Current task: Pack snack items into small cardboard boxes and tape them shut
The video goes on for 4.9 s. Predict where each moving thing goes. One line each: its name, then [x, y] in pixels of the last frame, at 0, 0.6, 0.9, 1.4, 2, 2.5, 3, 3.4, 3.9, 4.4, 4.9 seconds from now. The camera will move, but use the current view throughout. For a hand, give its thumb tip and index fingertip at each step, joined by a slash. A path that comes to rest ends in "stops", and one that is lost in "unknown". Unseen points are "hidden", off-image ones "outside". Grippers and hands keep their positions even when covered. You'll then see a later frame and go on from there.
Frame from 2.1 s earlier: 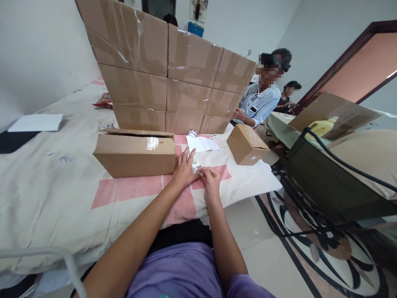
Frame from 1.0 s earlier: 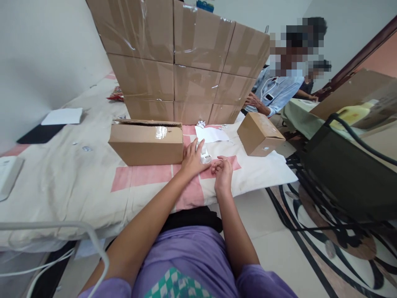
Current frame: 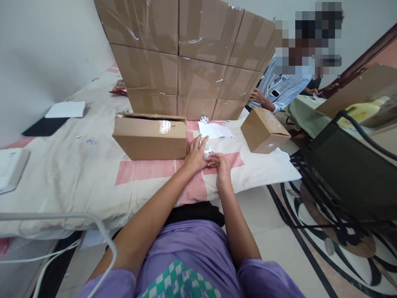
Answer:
left hand: [208, 159]/[207, 137] [207, 159]/[206, 137] [209, 160]/[206, 137] [211, 159]/[207, 137] [210, 160]/[207, 137] [210, 149]/[202, 133] [211, 141]/[200, 134] [207, 141]/[202, 135] [215, 147]/[199, 135] [213, 143]/[199, 134] [215, 158]/[199, 135]
right hand: [219, 154]/[212, 156] [217, 155]/[212, 157] [218, 155]/[214, 159] [219, 159]/[215, 162] [218, 160]/[213, 163] stops

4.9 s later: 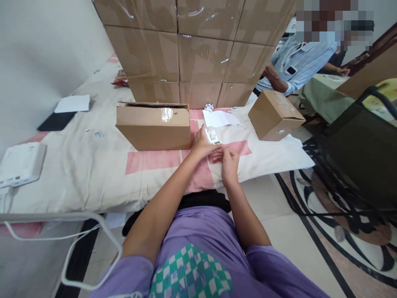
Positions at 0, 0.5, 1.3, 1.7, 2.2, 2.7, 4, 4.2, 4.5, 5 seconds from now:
strip of clear tape: hidden hidden hidden hidden hidden hidden [225, 156] [225, 161] [220, 152] [194, 139]
left hand: [221, 147]/[204, 124] [222, 148]/[204, 125] [221, 148]/[204, 123] [220, 147]/[205, 123] [220, 147]/[205, 124] [220, 147]/[205, 124] [217, 151]/[209, 127] [214, 143]/[214, 139] [211, 137]/[214, 143] [197, 141]/[198, 143]
right hand: [223, 146]/[217, 152] [222, 145]/[217, 152] [222, 145]/[217, 152] [222, 145]/[218, 152] [222, 146]/[218, 153] [223, 145]/[218, 152] [232, 152]/[226, 159] [235, 155]/[229, 163] [234, 151]/[226, 161] [201, 142]/[195, 143]

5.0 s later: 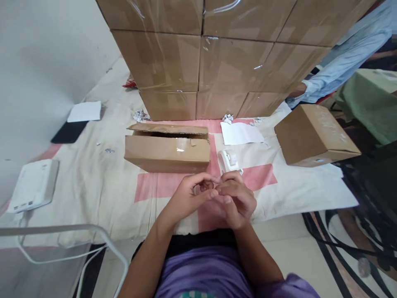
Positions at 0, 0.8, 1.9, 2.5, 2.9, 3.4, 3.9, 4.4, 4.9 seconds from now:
long brown cardboard box: [168, 150] [174, 150] [174, 156] [177, 155] [176, 156] [176, 156] [175, 156] [175, 157] [171, 155]
strip of clear tape: [215, 186] [173, 138] [181, 130] [183, 134] [183, 137] [184, 137] [184, 141] [184, 146] [184, 146]
left hand: [219, 192]/[219, 185] [175, 116]/[172, 135] [184, 128]/[181, 133] [187, 131]/[183, 134] [187, 133]/[183, 136] [188, 134]/[184, 137] [184, 141]/[185, 136] [188, 133]/[186, 132] [187, 129]/[186, 133]
right hand: [225, 196]/[217, 198] [193, 160]/[193, 125] [194, 164]/[196, 132] [192, 162]/[195, 130] [192, 162]/[196, 130] [192, 162]/[195, 130] [192, 162]/[196, 131] [193, 162]/[195, 130] [202, 160]/[202, 137]

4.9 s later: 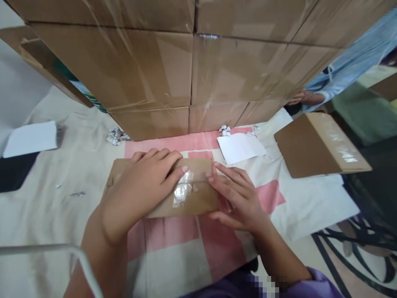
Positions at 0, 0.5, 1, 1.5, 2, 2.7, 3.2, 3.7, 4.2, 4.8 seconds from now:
small white label scrap: hidden [253, 143] [255, 145] [237, 152] [236, 156] [229, 154] [229, 157] [229, 155] stops
right hand: [210, 211]/[208, 183] [253, 144]/[250, 137] [255, 142]/[254, 140] [238, 155]/[239, 145] [237, 152]/[237, 144] [234, 157]/[228, 151] [233, 157]/[224, 155] [233, 159]/[223, 156] [233, 159]/[225, 144] [233, 157]/[226, 152]

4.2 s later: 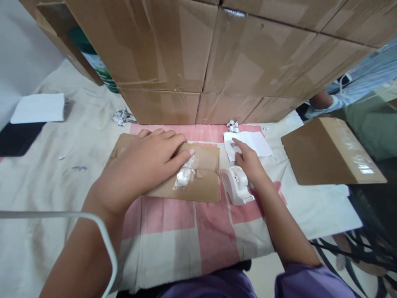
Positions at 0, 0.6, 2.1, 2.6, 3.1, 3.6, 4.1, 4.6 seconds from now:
long brown cardboard box: [167, 169] [167, 168] [171, 180] [167, 180] stops
strip of clear tape: [184, 173] [185, 173] [173, 181] [169, 180] stops
small white label scrap: [236, 149] [237, 151] hidden [205, 200] [205, 198] [204, 195] hidden hidden
left hand: [190, 151]/[184, 154] [189, 151]/[182, 155] [187, 154]/[180, 156] [183, 153]/[176, 150] [183, 153]/[175, 149] [183, 155]/[175, 149] [182, 156]/[175, 149] [179, 153]/[177, 146]
right hand: [237, 155]/[231, 139] [238, 153]/[231, 147] unknown

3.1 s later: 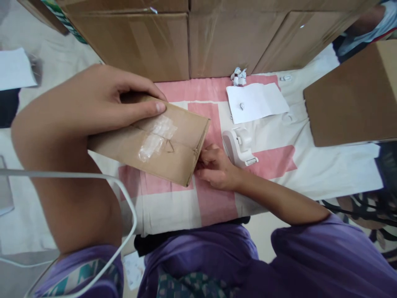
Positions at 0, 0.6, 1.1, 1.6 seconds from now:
right hand: [188, 171]/[206, 169] [201, 159]/[200, 154] [201, 158]/[201, 159] [200, 157]/[200, 158]

